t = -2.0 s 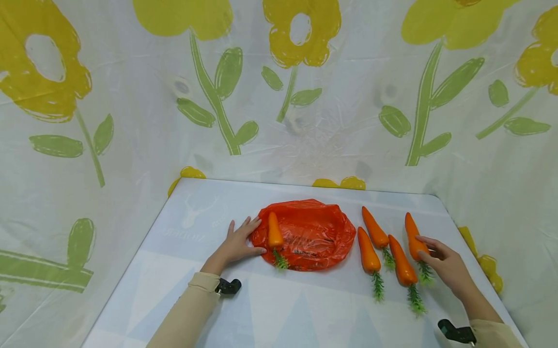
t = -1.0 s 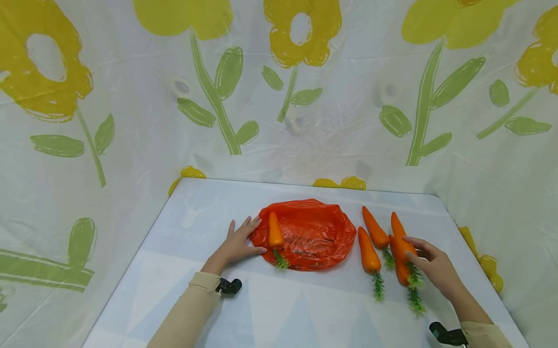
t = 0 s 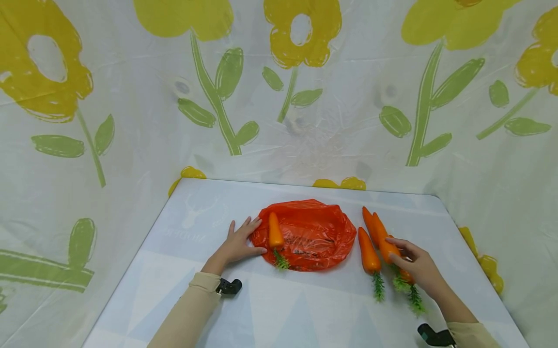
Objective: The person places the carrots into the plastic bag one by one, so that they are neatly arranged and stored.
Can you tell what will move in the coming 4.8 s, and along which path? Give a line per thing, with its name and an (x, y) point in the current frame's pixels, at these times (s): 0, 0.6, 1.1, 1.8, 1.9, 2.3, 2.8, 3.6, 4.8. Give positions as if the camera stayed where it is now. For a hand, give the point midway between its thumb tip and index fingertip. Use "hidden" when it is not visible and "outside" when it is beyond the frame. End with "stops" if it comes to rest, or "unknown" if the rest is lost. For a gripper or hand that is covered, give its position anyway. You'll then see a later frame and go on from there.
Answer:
orange toy carrot with green leaves: (385, 243) (376, 245) (371, 244) (362, 243) (360, 243) (352, 243) (338, 242) (323, 240) (304, 237)
right hand: (386, 247) (378, 248) (373, 249) (363, 250) (361, 250) (354, 249) (340, 249) (324, 246) (304, 243)

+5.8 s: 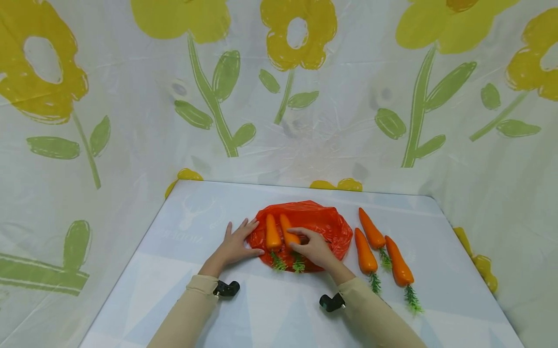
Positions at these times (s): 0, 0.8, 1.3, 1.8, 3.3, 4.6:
right hand: (285, 238) (281, 238) (280, 238) (283, 236) (301, 235) (322, 234)

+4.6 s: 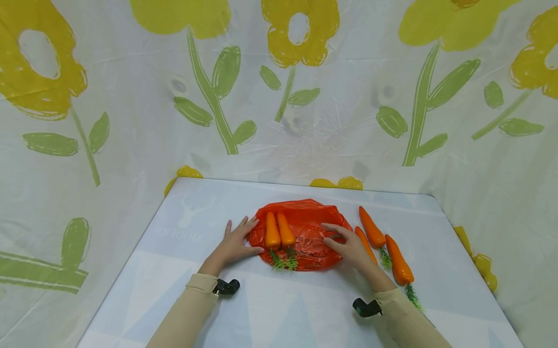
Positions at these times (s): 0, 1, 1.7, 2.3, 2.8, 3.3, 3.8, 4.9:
right hand: (322, 233) (339, 235) (348, 236) (362, 237) (374, 239) (387, 241) (396, 245) (395, 261)

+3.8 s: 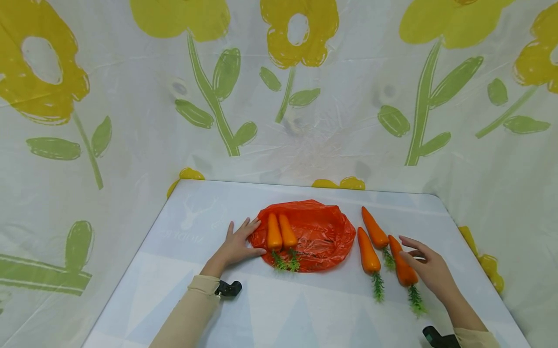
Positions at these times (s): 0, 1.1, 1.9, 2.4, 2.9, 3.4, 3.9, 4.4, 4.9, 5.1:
right hand: (399, 246) (398, 261) (398, 263) (399, 264) (401, 263) (401, 262) stops

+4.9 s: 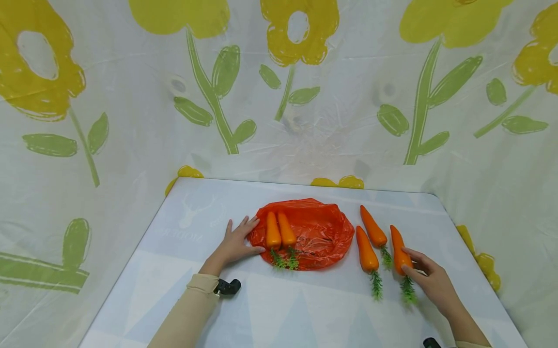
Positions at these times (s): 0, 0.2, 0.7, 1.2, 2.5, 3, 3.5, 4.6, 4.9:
orange toy carrot with green leaves: (400, 253) (399, 253) (396, 251) (393, 251) (383, 251) (377, 250) (371, 248) (361, 246) (359, 246)
right hand: (400, 257) (399, 257) (396, 254) (393, 254) (385, 256) (379, 255) (372, 254) (364, 252) (360, 252)

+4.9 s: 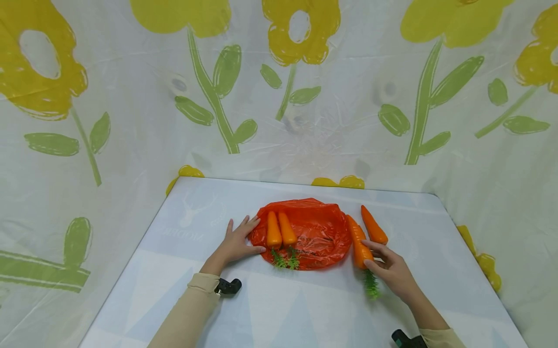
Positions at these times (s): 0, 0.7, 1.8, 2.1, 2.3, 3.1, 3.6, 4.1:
orange toy carrot with green leaves: (359, 246) (351, 244) (332, 242) (328, 242) (325, 242) (316, 237) (312, 235) (309, 233)
right hand: (361, 252) (352, 251) (333, 248) (329, 248) (327, 247) (315, 240) (310, 235) (307, 233)

